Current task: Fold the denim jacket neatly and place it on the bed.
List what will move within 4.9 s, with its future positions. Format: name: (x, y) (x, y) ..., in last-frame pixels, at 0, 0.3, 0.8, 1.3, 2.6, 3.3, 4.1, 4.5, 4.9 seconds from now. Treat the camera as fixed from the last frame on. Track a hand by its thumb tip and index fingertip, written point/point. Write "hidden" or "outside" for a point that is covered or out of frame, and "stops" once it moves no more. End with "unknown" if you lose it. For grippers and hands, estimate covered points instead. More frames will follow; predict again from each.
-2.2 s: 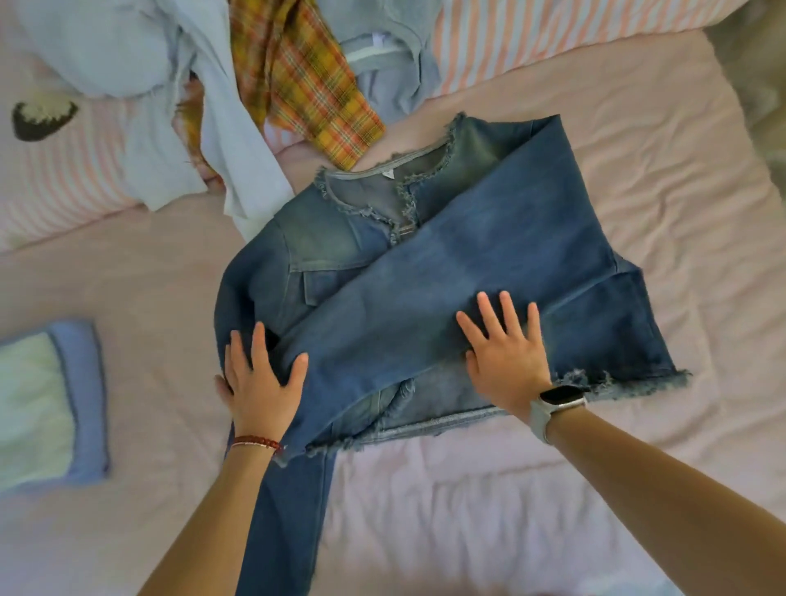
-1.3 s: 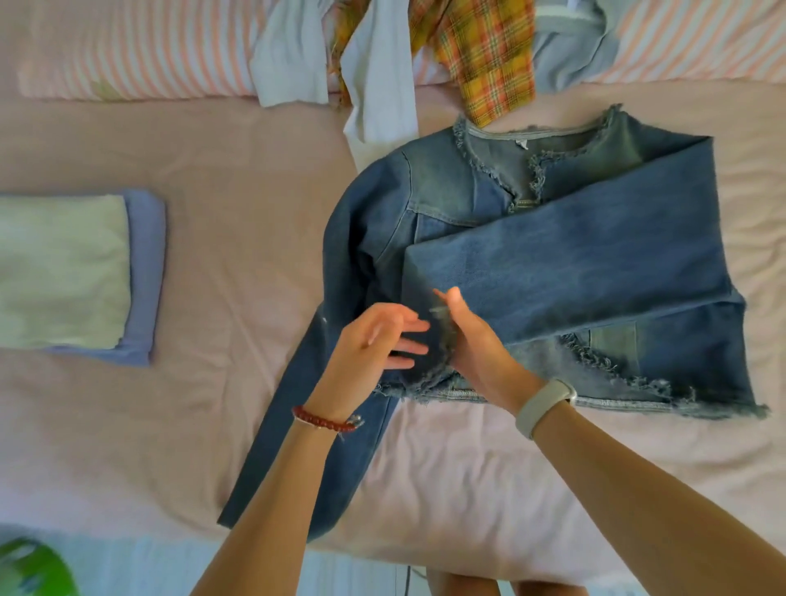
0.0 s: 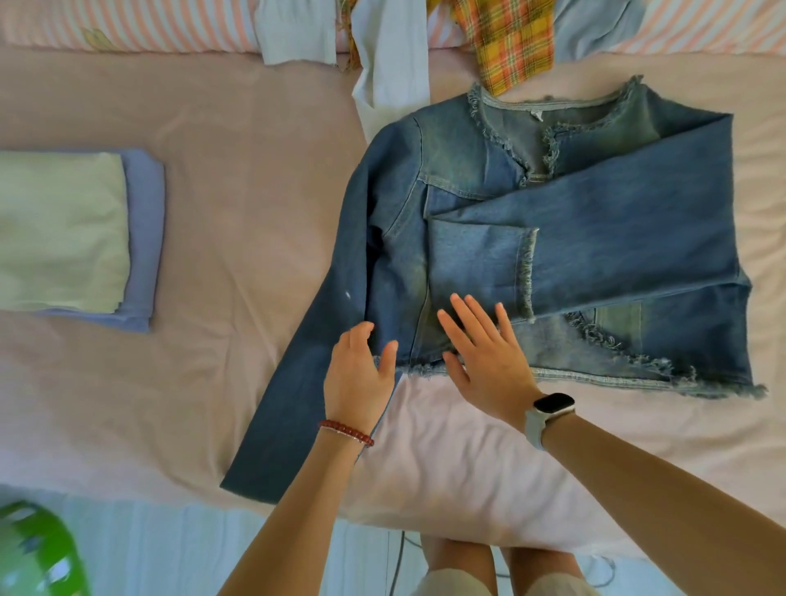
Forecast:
blue denim jacket: (540, 246) (538, 248) (537, 251) (535, 257) (562, 252) (555, 256) (468, 251) (483, 239) (478, 240)
left hand: (388, 339)/(369, 323) (371, 330)/(370, 341) (306, 351)/(298, 370) (281, 354)/(296, 342) (463, 304)/(443, 262) (304, 316)/(297, 312) (129, 258)/(122, 267) (94, 202)/(88, 206) (113, 217)/(100, 248)
right hand: (447, 351)/(444, 318) (433, 326)/(427, 293) (409, 321)/(401, 291) (362, 316)/(351, 334) (573, 293)/(619, 282) (455, 317)/(445, 290) (335, 280)/(337, 242) (400, 317)/(360, 275) (345, 288)/(351, 254)

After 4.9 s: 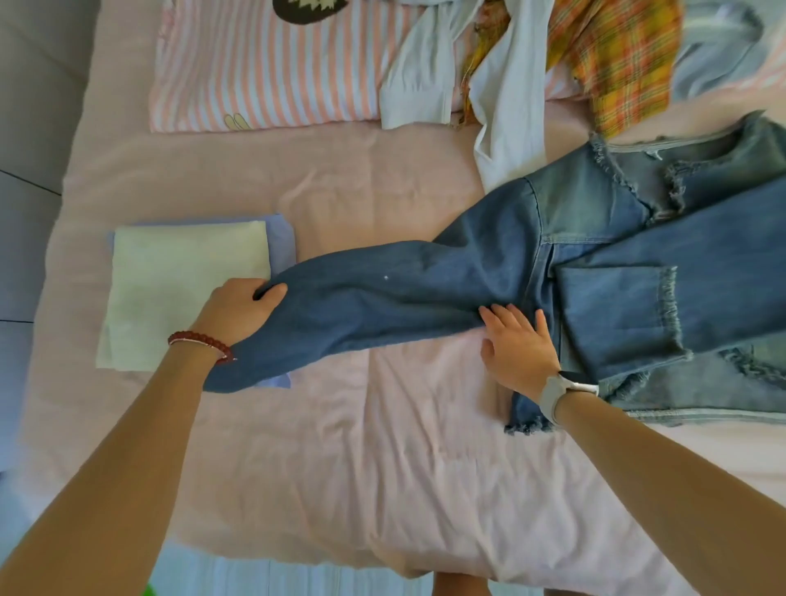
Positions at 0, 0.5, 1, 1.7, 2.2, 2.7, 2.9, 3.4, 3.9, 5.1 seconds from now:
blue denim jacket: (657, 283) (678, 289) (735, 297) (711, 276) (760, 269) (702, 268) (707, 263) (642, 277) (614, 282) (588, 297)
left hand: (283, 281)/(269, 311) (401, 301)/(387, 259) (503, 242)/(501, 237) (717, 306)/(695, 249) (738, 269)/(694, 255) (785, 321)/(753, 282) (745, 327)/(735, 298) (612, 261)/(575, 278) (557, 283)/(539, 288) (617, 313)/(584, 263)
right hand: (486, 333)/(483, 298) (495, 355)/(491, 363) (704, 303)/(681, 297) outside outside outside outside (666, 313)/(638, 279) (658, 340)/(645, 304) (576, 188)/(592, 148)

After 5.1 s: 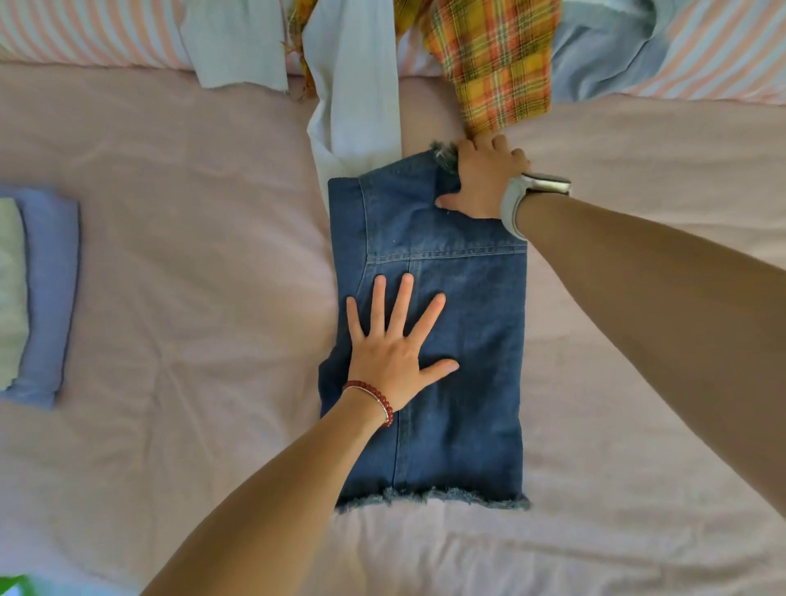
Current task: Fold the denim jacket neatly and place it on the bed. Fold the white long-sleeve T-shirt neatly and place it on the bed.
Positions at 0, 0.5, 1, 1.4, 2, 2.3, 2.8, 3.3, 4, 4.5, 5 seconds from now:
blue denim jacket: (430, 332) (426, 379) (434, 461) (426, 461) (426, 443) (431, 458) (367, 490) outside outside stops
white long-sleeve T-shirt: (344, 68) (344, 68) (344, 68) (344, 68) (344, 68) (344, 68) (344, 68) (344, 68) (344, 68) (344, 68) (146, 89)
left hand: (453, 357)/(431, 291) (422, 354)/(417, 318) (404, 448)/(400, 388) (405, 495)/(390, 392) (406, 472)/(396, 397) (387, 417)/(320, 372) (263, 411)/(272, 396) outside outside outside (208, 342)/(214, 322)
right hand: (438, 197)/(467, 147) (444, 319)/(424, 273) (444, 492)/(392, 454) (459, 480)/(452, 430) (454, 465)/(447, 409) (494, 444)/(538, 404) (453, 471)/(468, 431) outside outside (178, 282)/(217, 239) (320, 372)/(321, 361)

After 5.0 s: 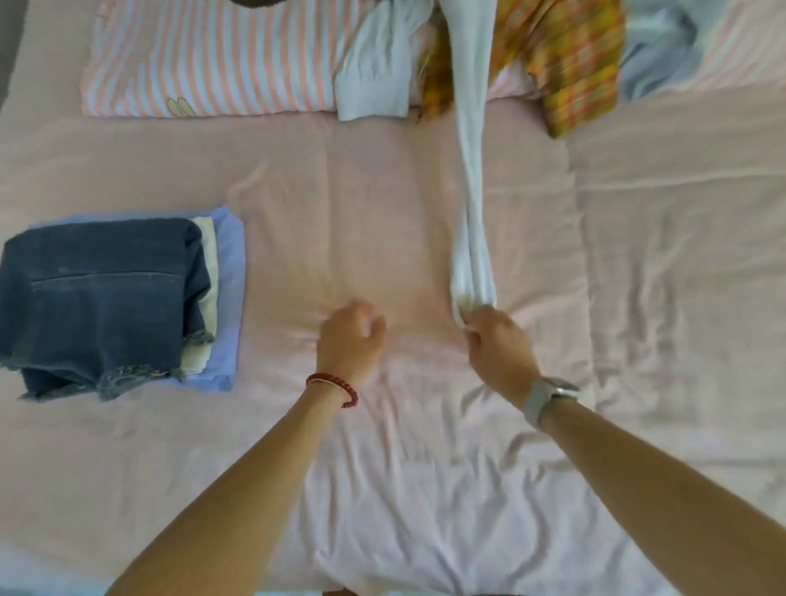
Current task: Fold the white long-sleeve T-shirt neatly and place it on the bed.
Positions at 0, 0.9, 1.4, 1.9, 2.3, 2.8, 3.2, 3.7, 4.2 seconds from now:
white long-sleeve T-shirt: (454, 74) (552, 326) (577, 362) (562, 400) (685, 455) outside hidden hidden hidden
left hand: (379, 308)/(371, 298) (469, 416)/(444, 397) (557, 427)/(546, 406) (558, 369)/(546, 311) (584, 413)/(570, 411) (744, 488)/(727, 475) unknown
right hand: (473, 325)/(465, 321) (573, 475)/(560, 457) (591, 360)/(574, 357) (610, 402)/(616, 387) (654, 429)/(644, 418) outside unknown

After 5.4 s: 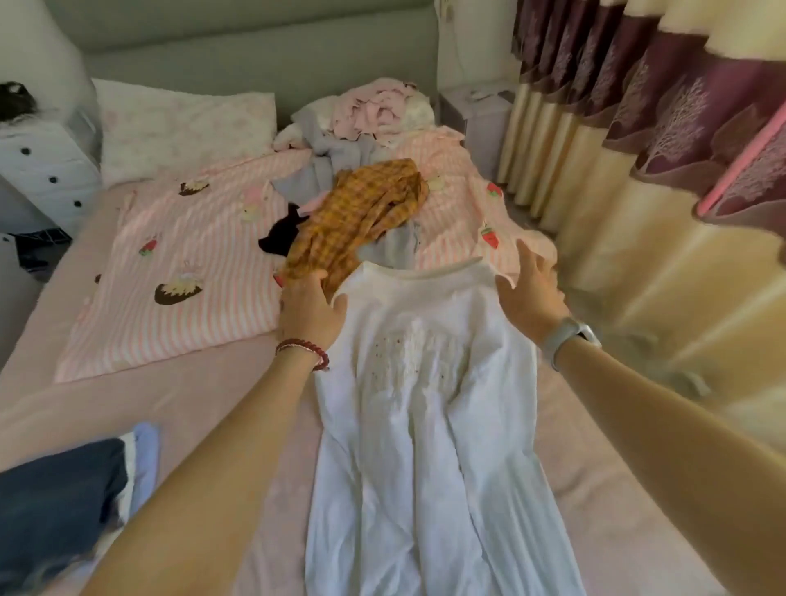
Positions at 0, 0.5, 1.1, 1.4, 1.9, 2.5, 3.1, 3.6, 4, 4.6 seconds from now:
white long-sleeve T-shirt: (430, 430) (424, 446) (432, 428) (435, 407) (452, 397) (474, 409) (454, 440) (454, 443) (471, 444) (481, 444)
left hand: (345, 291)/(330, 281) (423, 461)/(416, 450) (541, 360)/(534, 346) (526, 339)/(531, 330) (526, 304)/(520, 307) (524, 424)/(516, 419) (504, 532)/(510, 516) (488, 558)/(491, 535) (539, 584)/(521, 534) outside/(482, 593)
right hand: (498, 275)/(519, 237) (529, 480)/(542, 483) (668, 351)/(661, 348) (637, 364)/(635, 357) (573, 372)/(573, 372) (560, 484)/(556, 490) (561, 539)/(557, 537) (538, 548)/(536, 550) (643, 548)/(639, 546) (652, 574)/(655, 583)

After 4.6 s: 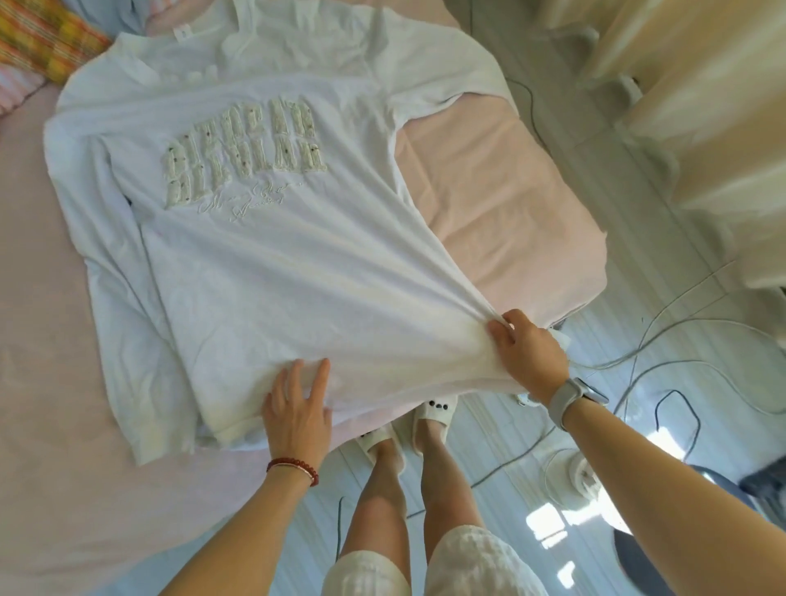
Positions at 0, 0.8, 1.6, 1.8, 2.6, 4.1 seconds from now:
white long-sleeve T-shirt: (282, 227) (285, 233) (266, 241) (252, 239) (152, 241) (254, 229)
left hand: (324, 442)/(326, 380) (240, 420)/(213, 404) (240, 489)/(248, 523) (173, 457)/(173, 452) outside (141, 450)/(138, 458)
right hand: (495, 318)/(503, 323) (446, 374)/(421, 318) (366, 386)/(360, 352) (282, 391)/(277, 373) (142, 341)/(137, 314) (217, 375)/(218, 350)

